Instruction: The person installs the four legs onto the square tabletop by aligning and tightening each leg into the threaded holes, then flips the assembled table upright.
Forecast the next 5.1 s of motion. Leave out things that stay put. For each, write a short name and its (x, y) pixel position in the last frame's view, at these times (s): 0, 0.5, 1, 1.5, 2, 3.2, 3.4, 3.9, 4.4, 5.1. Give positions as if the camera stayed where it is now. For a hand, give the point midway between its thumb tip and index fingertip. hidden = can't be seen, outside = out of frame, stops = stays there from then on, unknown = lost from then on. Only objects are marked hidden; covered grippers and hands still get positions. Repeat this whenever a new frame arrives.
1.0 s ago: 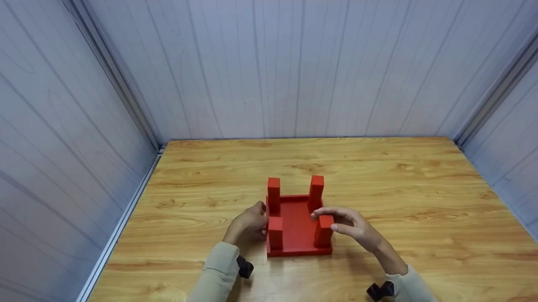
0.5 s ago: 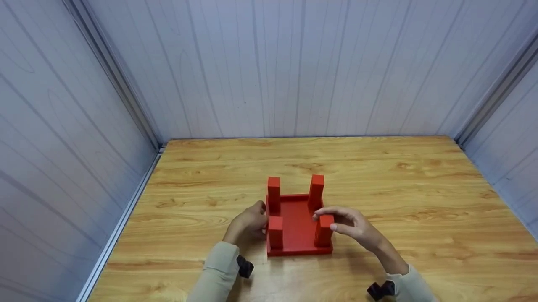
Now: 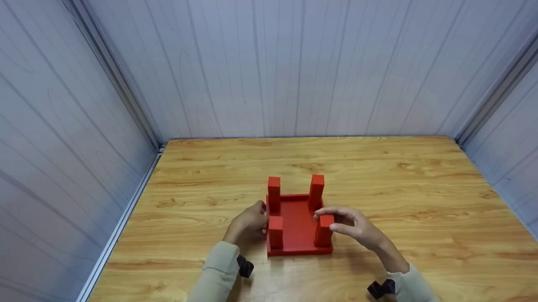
small red four-legged table: (298, 220) (298, 220) (298, 220) (298, 220) (298, 220) (298, 220) (298, 220) (298, 218) (293, 209) (297, 211)
left hand: (267, 215) (268, 214) (267, 215) (269, 214) (267, 213) (268, 214) (270, 212) (268, 212) (263, 198) (266, 193)
right hand: (322, 218) (318, 219) (319, 219) (319, 219) (319, 220) (332, 203) (334, 200) (337, 197) (336, 195) (325, 198)

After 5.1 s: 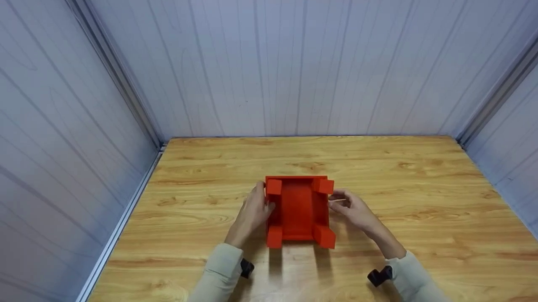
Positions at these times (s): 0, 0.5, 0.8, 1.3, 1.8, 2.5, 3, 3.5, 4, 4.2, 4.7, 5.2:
small red four-legged table: (298, 210) (297, 210) (299, 210) (303, 203) (302, 197) (299, 195) (299, 194) (302, 197) stops
left hand: (267, 192) (267, 192) (267, 192) (265, 188) (253, 184) (252, 184) (252, 188) stops
right hand: (326, 197) (319, 198) (320, 199) (327, 193) (329, 185) stops

